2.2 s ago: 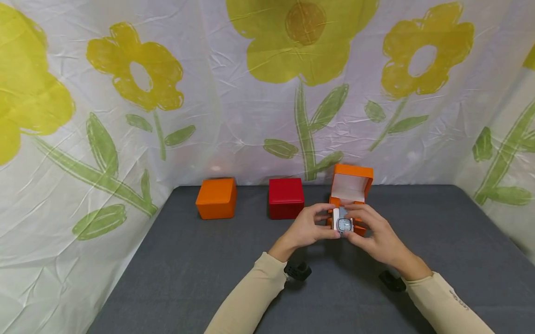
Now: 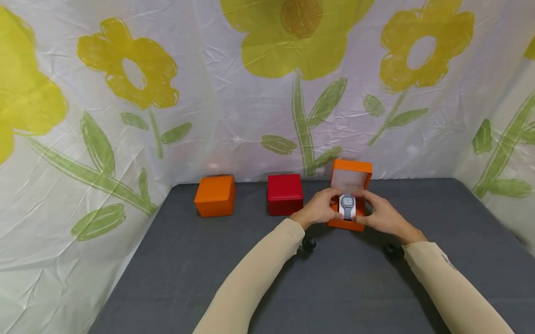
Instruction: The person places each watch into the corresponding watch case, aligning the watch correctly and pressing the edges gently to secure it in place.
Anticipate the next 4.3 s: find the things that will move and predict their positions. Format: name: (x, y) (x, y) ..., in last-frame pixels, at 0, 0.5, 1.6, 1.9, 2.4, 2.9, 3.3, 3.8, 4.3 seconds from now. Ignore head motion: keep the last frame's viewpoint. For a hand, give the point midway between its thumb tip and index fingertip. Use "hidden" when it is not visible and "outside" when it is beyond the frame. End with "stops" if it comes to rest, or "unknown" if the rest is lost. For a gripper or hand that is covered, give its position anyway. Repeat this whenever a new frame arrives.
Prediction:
orange watch case: (349, 194) (349, 194) (348, 196) (349, 197) (349, 201) stops
left hand: (339, 205) (339, 207) (330, 210) (329, 210) (328, 199) (330, 200) (328, 204) (328, 208) (328, 209)
right hand: (346, 206) (347, 207) (354, 168) (354, 171) (354, 183) (353, 190) (351, 208) (350, 214) (354, 210)

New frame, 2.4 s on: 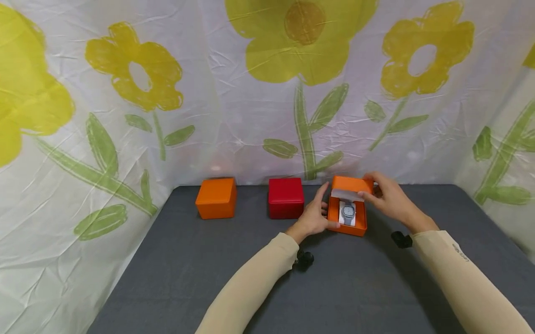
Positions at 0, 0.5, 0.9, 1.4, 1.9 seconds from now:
right hand: (355, 187) (354, 194) (352, 212) (350, 218) (355, 214)

